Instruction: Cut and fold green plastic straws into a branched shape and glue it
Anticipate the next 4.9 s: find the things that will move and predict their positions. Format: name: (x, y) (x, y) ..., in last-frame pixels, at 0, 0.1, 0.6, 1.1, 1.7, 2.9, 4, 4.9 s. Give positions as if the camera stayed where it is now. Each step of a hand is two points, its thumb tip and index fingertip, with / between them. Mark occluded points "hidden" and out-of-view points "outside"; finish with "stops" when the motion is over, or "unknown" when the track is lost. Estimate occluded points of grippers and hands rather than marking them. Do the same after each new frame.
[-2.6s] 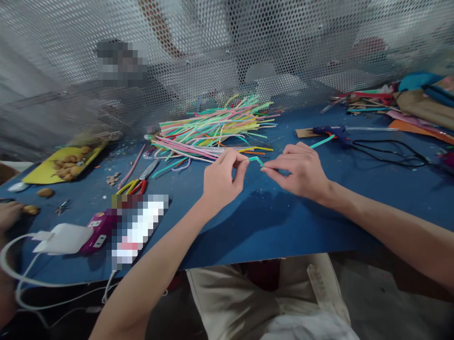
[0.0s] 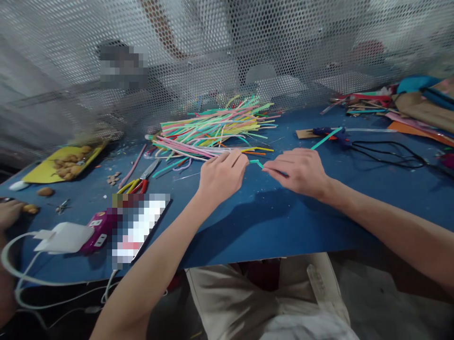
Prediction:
green pipe cleaner twisted on thin wire: (260, 164) (260, 165) (267, 170) (266, 171) (263, 165) (264, 162) (265, 169) (266, 176)
left hand: (245, 165)/(244, 168) (245, 168)/(245, 170) (250, 175)/(250, 177) (251, 174)/(255, 173) (247, 168)/(246, 171) (252, 167)/(252, 169) (249, 172)/(252, 172) (262, 182)/(264, 183)
right hand: (268, 171)/(264, 170) (270, 169)/(265, 167) (269, 161)/(268, 167) (270, 170)/(267, 173) (272, 167)/(269, 165) (266, 174)/(265, 181) (272, 167)/(273, 169) (269, 175)/(269, 175)

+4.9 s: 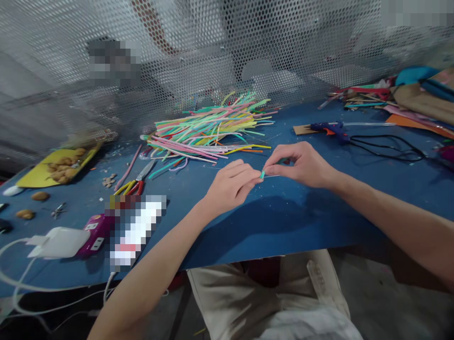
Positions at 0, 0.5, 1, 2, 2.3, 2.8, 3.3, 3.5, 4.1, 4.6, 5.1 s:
green pipe cleaner twisted on thin wire: (262, 175) (256, 169) (264, 173) (255, 166) (259, 169) (263, 174) (255, 166) (259, 167) (257, 162) (258, 163) (262, 168)
left hand: (258, 181)/(260, 181) (250, 168)/(255, 164) (260, 183)/(258, 182) (249, 167)/(256, 161) (253, 172)/(256, 171) (253, 177)/(259, 176) (249, 168)/(253, 161) (252, 173)/(256, 168) (247, 166)/(252, 162) (250, 168)/(253, 165) (252, 174)/(258, 171)
right hand: (265, 173)/(265, 173) (261, 175)/(261, 175) (264, 168)/(264, 168) (259, 175)/(258, 174) (270, 167)/(261, 168) (261, 173)/(260, 175) (262, 174)/(260, 173) (266, 171)/(261, 166) stops

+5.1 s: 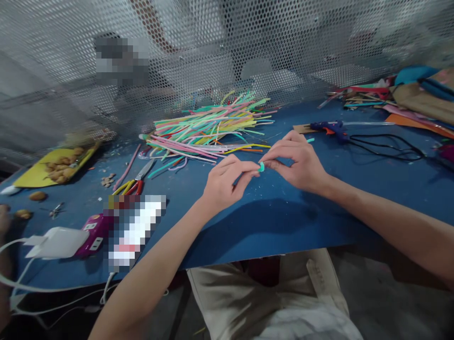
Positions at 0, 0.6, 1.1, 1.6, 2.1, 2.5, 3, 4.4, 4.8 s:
left hand: (252, 173)/(258, 170) (247, 167)/(251, 165) (252, 171)/(257, 170) (247, 164)/(250, 161) (254, 172)/(257, 169) (251, 169)/(257, 167) (250, 168)/(253, 167) (254, 176)/(260, 175) (247, 162)/(252, 160)

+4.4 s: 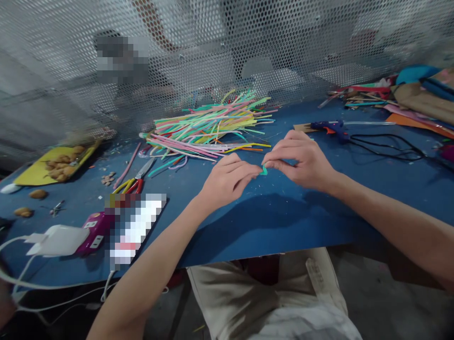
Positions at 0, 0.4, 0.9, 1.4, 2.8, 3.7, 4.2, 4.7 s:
green pipe cleaner twisted on thin wire: (265, 170) (257, 159) (260, 163) (264, 162) (259, 160) (259, 154) (260, 157) (267, 163)
left hand: (254, 175)/(260, 174) (247, 161)/(252, 159) (247, 168)/(255, 164) (253, 166)/(257, 166) (248, 161)/(251, 160) (249, 159)/(251, 158) (246, 164)/(250, 160) (251, 171)/(257, 169)
right hand: (267, 165)/(263, 164) (261, 169)/(260, 169) (268, 166)/(263, 160) (265, 163)/(262, 164) (264, 169)/(263, 168) (264, 167)/(263, 167) (270, 163)/(265, 158) (272, 156)/(269, 153)

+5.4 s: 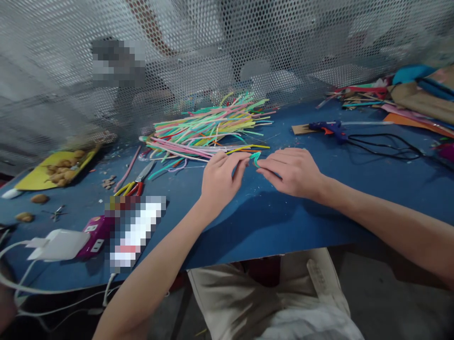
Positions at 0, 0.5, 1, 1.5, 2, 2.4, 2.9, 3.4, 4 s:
green pipe cleaner twisted on thin wire: (256, 159) (249, 171) (257, 178) (259, 182) (268, 170) (268, 160) (263, 159) (261, 159) (254, 162)
left hand: (247, 163)/(249, 158) (239, 161)/(235, 151) (246, 168)/(252, 162) (251, 172)/(252, 162) (250, 172)/(249, 171) (247, 170)/(250, 169) (246, 171)/(248, 175) (246, 172)/(246, 177) (255, 176)/(252, 171)
right hand: (261, 172)/(258, 169) (270, 159)/(267, 160) (261, 169)/(257, 161) (261, 166)/(260, 164) (269, 160)/(269, 160) (270, 162)/(268, 161) (268, 163)/(268, 164) (266, 165)/(266, 168) (260, 170)/(259, 170)

